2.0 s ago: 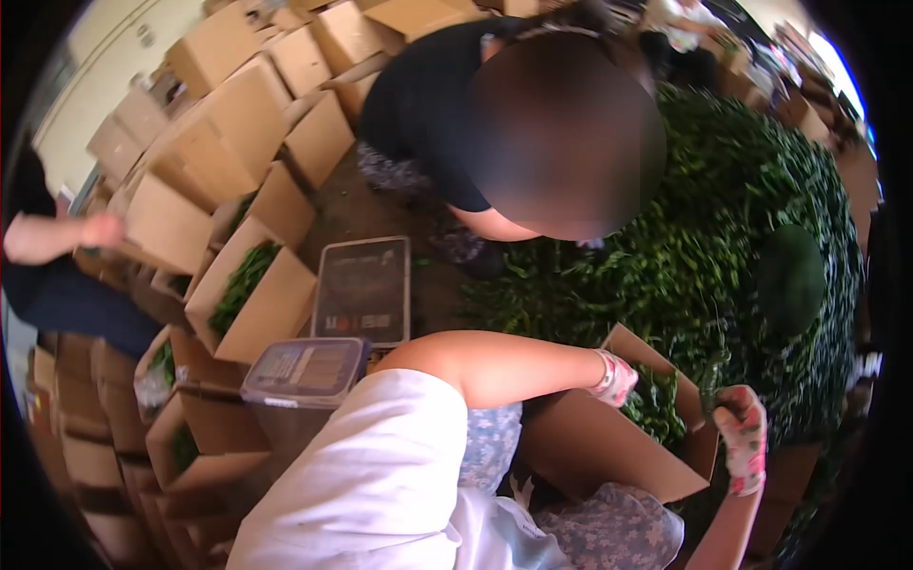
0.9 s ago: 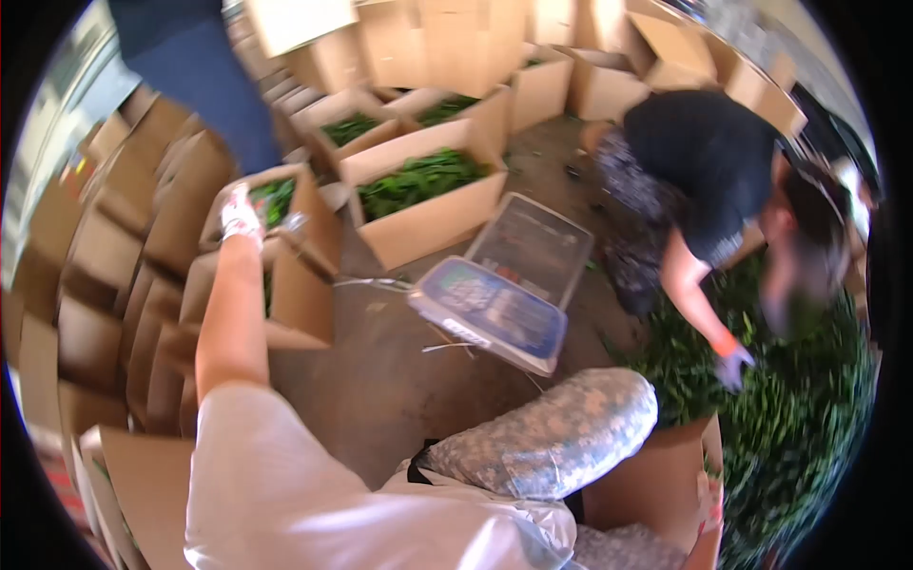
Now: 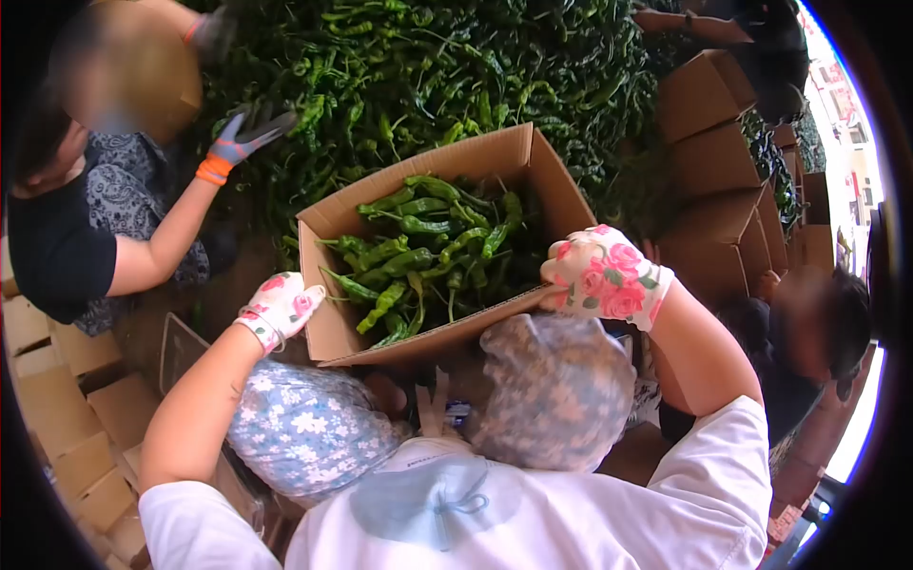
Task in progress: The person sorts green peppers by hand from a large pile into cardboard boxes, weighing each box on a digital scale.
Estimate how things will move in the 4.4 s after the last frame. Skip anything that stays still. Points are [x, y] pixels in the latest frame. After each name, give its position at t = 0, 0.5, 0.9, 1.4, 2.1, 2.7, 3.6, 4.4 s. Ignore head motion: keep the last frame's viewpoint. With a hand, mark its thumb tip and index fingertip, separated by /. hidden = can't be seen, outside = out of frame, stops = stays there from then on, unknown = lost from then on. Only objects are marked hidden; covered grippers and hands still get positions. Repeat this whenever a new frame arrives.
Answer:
open cardboard box of green peppers: [439, 249] [466, 237] [461, 232] [470, 223] [617, 393] [623, 410] stops
handful of green peppers: hidden hidden hidden hidden hidden hidden [462, 155] [513, 294]
left hand: [325, 291]/[305, 300] [332, 273]/[314, 271] [330, 268]/[313, 266] [320, 246]/[304, 244] [636, 375]/[627, 350] [364, 189]/[360, 187] [439, 145]/[424, 166] [448, 116]/[512, 91]
right hand: [555, 301]/[572, 287] [454, 283]/[461, 276] [619, 369]/[611, 361] [628, 287]/[631, 287] [627, 521]/[613, 532] [549, 410]/[566, 385] [467, 159]/[497, 137] [506, 363]/[574, 192]

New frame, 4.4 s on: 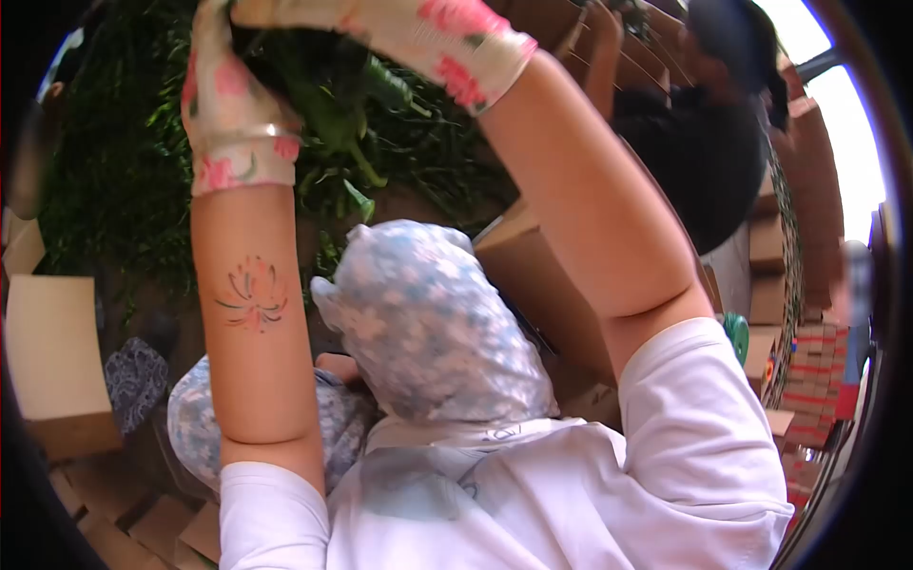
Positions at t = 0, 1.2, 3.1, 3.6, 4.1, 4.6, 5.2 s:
open cardboard box of green peppers: [549, 299] [549, 299] [549, 299] [549, 299] [549, 299] [675, 269] [685, 279]
handful of green peppers: hidden hidden [711, 132] [657, 287] [657, 287] [637, 275] [665, 297]
left hand: outside [299, 96]/[304, 100] [729, 138]/[731, 105] [552, 100]/[528, 89] [592, 169]/[557, 139] [567, 186]/[547, 175] [573, 199]/[554, 190]
right hand: outside [708, 325]/[699, 298] [750, 169]/[723, 105] [751, 317]/[744, 304] [702, 314]/[707, 311] [651, 305]/[657, 258] [699, 277]/[705, 268]

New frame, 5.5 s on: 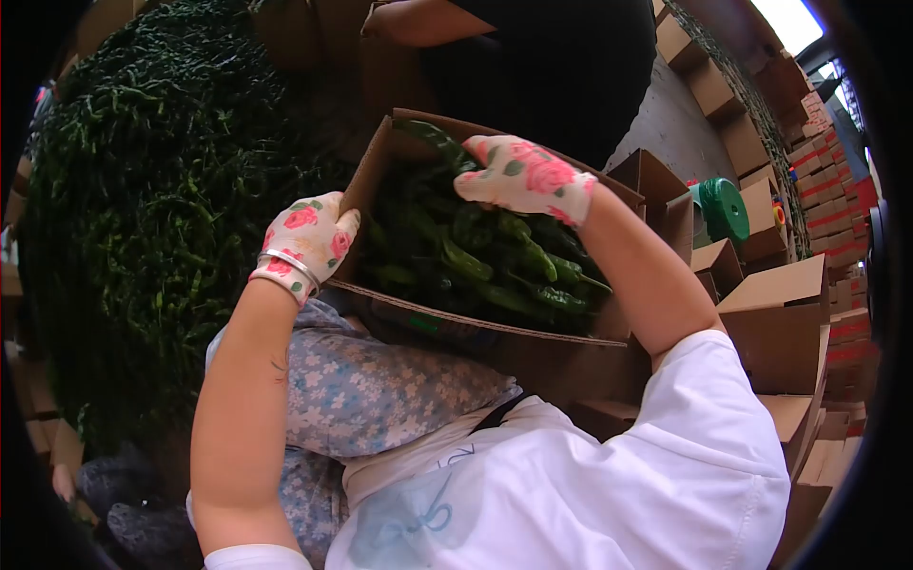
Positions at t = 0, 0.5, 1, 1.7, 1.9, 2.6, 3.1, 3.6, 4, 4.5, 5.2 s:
open cardboard box of green peppers: [485, 235] [496, 219] [529, 244] [612, 310] [608, 313] [590, 343] [591, 368] [592, 362] [552, 353] [552, 353] [591, 351]
digital scale with steel tray: [428, 328] [428, 328] [428, 328] [428, 328] [428, 328] [428, 328] [428, 328] [428, 328] [442, 268] [377, 223] [347, 228]
empty brown cardboard box: [656, 199] [656, 199] [656, 199] [656, 199] [656, 199] [622, 215] [622, 212] stops
left hand: [352, 211]/[343, 215] [356, 196]/[336, 194] [385, 206]/[377, 205] [563, 310]/[543, 313] [567, 311]/[547, 315] [562, 363]/[550, 366] [573, 381]/[563, 377] [595, 385]/[583, 385] [293, 393]/[315, 362] [150, 407]/[158, 396] [141, 501]/[142, 481]
right hand: [464, 178]/[469, 169] [594, 171]/[610, 172] [685, 347]/[689, 356] [713, 350]/[719, 348] [716, 352]/[718, 354] [640, 198]/[647, 196] [649, 211]/[658, 201] [555, 294]/[563, 286] [440, 216]/[453, 200] [366, 153]/[384, 157] [501, 349]/[501, 324]

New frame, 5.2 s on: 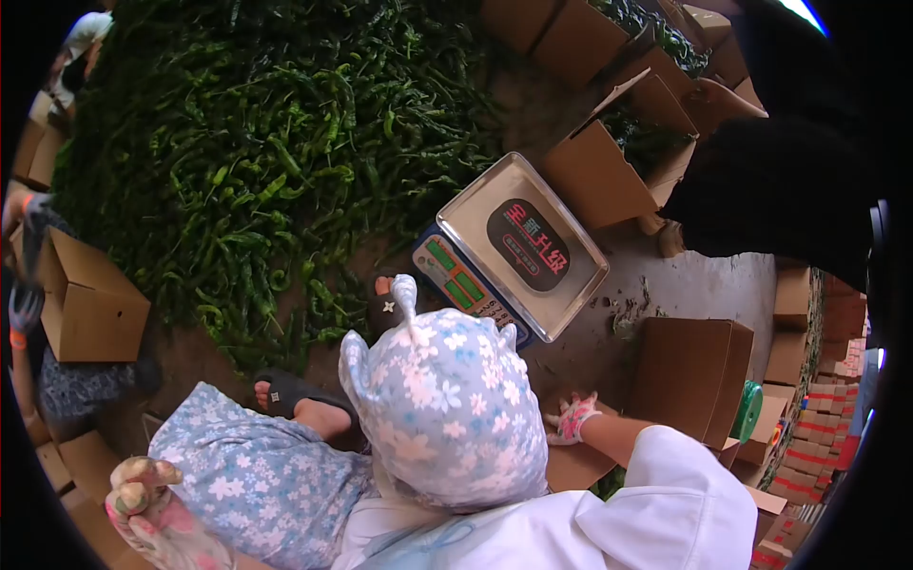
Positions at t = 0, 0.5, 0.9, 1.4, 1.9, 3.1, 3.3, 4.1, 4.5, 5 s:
open cardboard box of green peppers: [582, 463] [589, 441] hidden hidden hidden hidden hidden hidden hidden hidden
small bunch of green peppers: hidden hidden hidden hidden [417, 135] outside outside stops
left hand: [131, 513]/[132, 478] outside/[153, 554] outside unknown
right hand: [545, 442]/[551, 416] [557, 429]/[562, 420] [176, 271]/[177, 258] unknown

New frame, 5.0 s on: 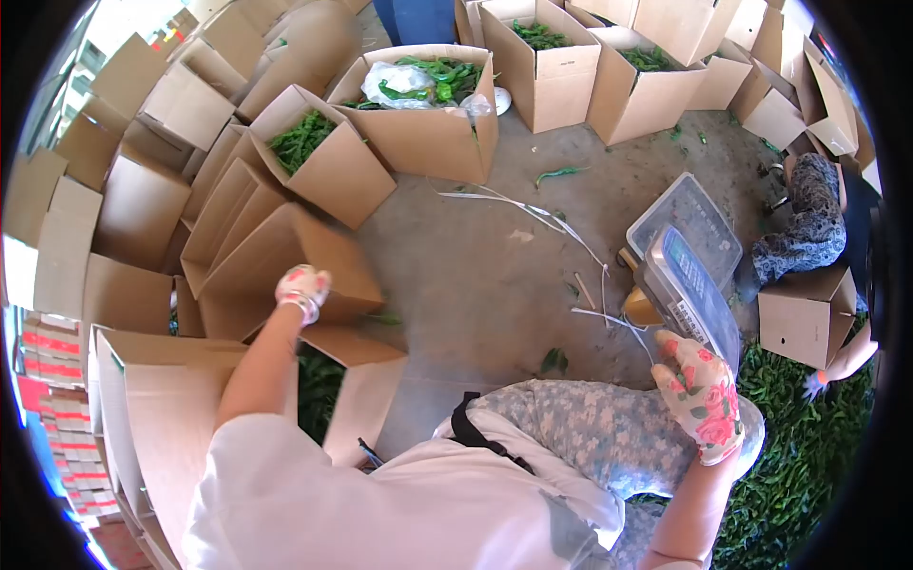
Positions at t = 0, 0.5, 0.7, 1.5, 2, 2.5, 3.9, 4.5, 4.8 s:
plain open cardboard box: [285, 271] [746, 288] hidden [757, 534] [746, 530] stops
left hand: [324, 275]/[315, 285] [616, 162]/[592, 124] unknown
right hand: [662, 373]/[666, 340] [745, 447]/[763, 415] [775, 509]/[811, 491] unknown

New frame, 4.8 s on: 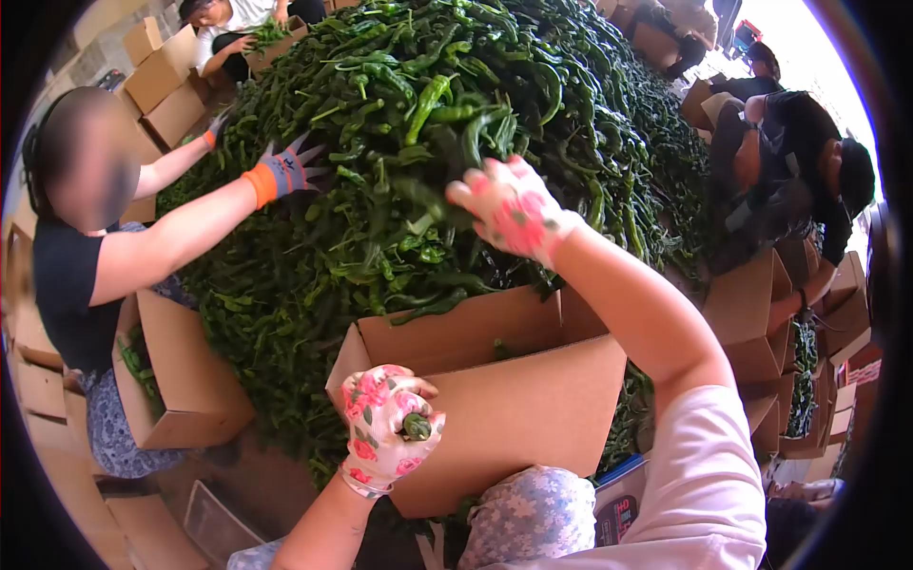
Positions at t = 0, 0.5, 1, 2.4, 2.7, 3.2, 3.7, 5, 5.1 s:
single green pepper: [415, 426] [418, 408] [416, 417] [337, 209] [378, 288] [388, 342] [390, 228] [371, 366] [369, 410]
large handful of green peppers: hidden hidden hidden hidden hidden hidden [450, 228] [440, 332] [439, 382]
left hand: [432, 416]/[424, 417] [438, 402]/[431, 400] [433, 406]/[425, 405] [359, 218]/[350, 204] [400, 308]/[411, 286] [418, 320]/[422, 259] [411, 234]/[404, 223] [403, 402]/[422, 366] [395, 446]/[418, 407]
right hand: [481, 225]/[461, 195] [442, 151]/[462, 99] [571, 169]/[569, 149] [532, 204]/[556, 176] [540, 256]/[534, 242] [493, 269]/[502, 267] [474, 222]/[483, 173] [522, 403]/[491, 367] [527, 447]/[494, 413]

